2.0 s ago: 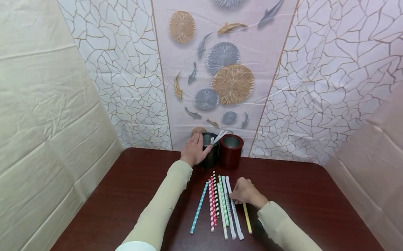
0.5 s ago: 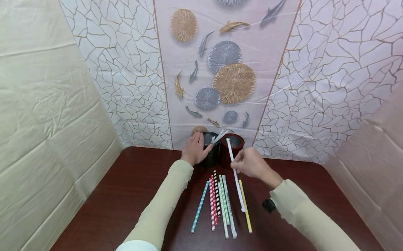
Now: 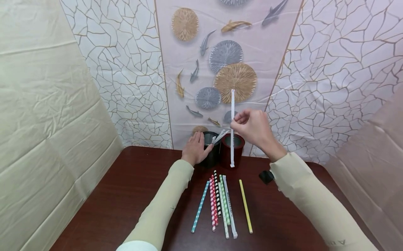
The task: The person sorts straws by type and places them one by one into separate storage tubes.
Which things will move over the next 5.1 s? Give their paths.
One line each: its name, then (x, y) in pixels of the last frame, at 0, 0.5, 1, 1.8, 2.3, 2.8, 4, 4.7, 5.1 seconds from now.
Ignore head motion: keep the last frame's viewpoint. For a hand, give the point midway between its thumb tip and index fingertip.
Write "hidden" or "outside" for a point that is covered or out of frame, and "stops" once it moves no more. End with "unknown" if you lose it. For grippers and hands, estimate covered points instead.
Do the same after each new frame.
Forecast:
white paper-wrapped straw: (232, 128) (227, 106) (219, 116) (204, 137) stops
white paper-wrapped straw: (229, 206) (229, 206) (229, 206) (229, 206) (229, 206) (229, 206) (230, 206) (230, 204) (235, 196)
right hand: (237, 122) (232, 102) (226, 108) (234, 121) (238, 152) (237, 186) (230, 191) (230, 190) (234, 181)

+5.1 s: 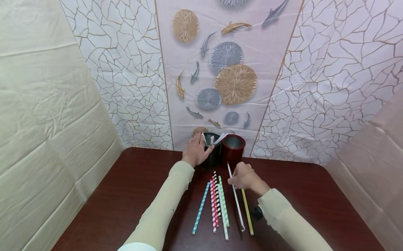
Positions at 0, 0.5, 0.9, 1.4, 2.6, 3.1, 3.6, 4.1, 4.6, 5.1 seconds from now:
white paper-wrapped straw: (236, 197) (237, 172) (232, 133) (226, 102) hidden hidden hidden hidden hidden hidden
right hand: (235, 182) (237, 159) (234, 119) (233, 97) (249, 118) (243, 136) (238, 139) (238, 140) unknown

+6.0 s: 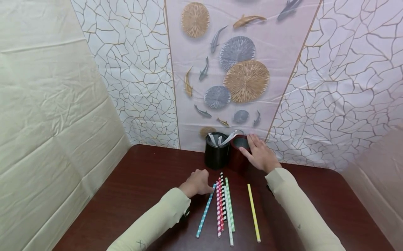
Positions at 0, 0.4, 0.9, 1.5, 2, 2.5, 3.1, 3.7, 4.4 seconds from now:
blue patterned straw: (207, 210) (207, 210) (205, 210) (203, 202) (201, 180) (204, 149) (226, 113) (239, 114) (244, 139)
left hand: (214, 188) (217, 189) (215, 190) (210, 182) (208, 160) (211, 128) (230, 93) (241, 98) (245, 114)

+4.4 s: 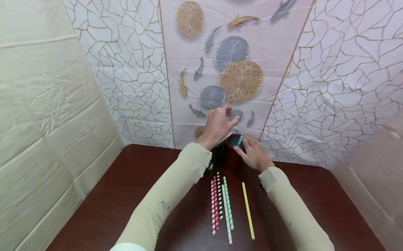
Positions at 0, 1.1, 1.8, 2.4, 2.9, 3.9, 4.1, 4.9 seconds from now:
pink striped straw: (213, 207) (213, 207) (213, 207) (213, 207) (210, 206) (207, 192) (205, 183) (210, 136)
left hand: (239, 114) (204, 153) (209, 178) (213, 185) (214, 186) (210, 173) (209, 164) (216, 118)

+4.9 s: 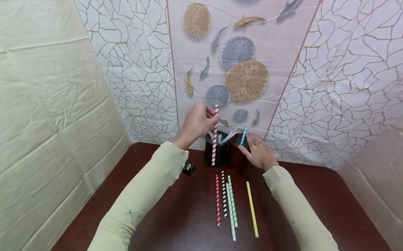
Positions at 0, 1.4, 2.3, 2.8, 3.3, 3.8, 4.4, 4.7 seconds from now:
pink striped straw: (215, 135) (244, 127) (242, 136) stops
left hand: (221, 117) (249, 113) (231, 130) (218, 146) (216, 163) (219, 174) (221, 178) (222, 179)

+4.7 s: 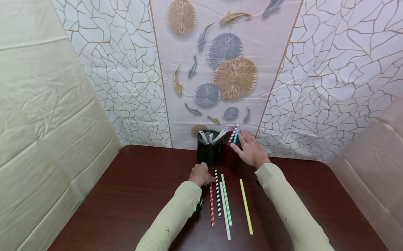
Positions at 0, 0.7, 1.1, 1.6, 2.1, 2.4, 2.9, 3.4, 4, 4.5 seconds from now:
red patterned straw: (212, 200) (212, 200) (210, 199) (205, 192) (201, 181) (201, 174) (203, 155) (214, 130) (226, 111) (228, 122)
left hand: (215, 178) (215, 178) (212, 176) (208, 170) (205, 161) (205, 152) (209, 132) (219, 107) (231, 94) (232, 109)

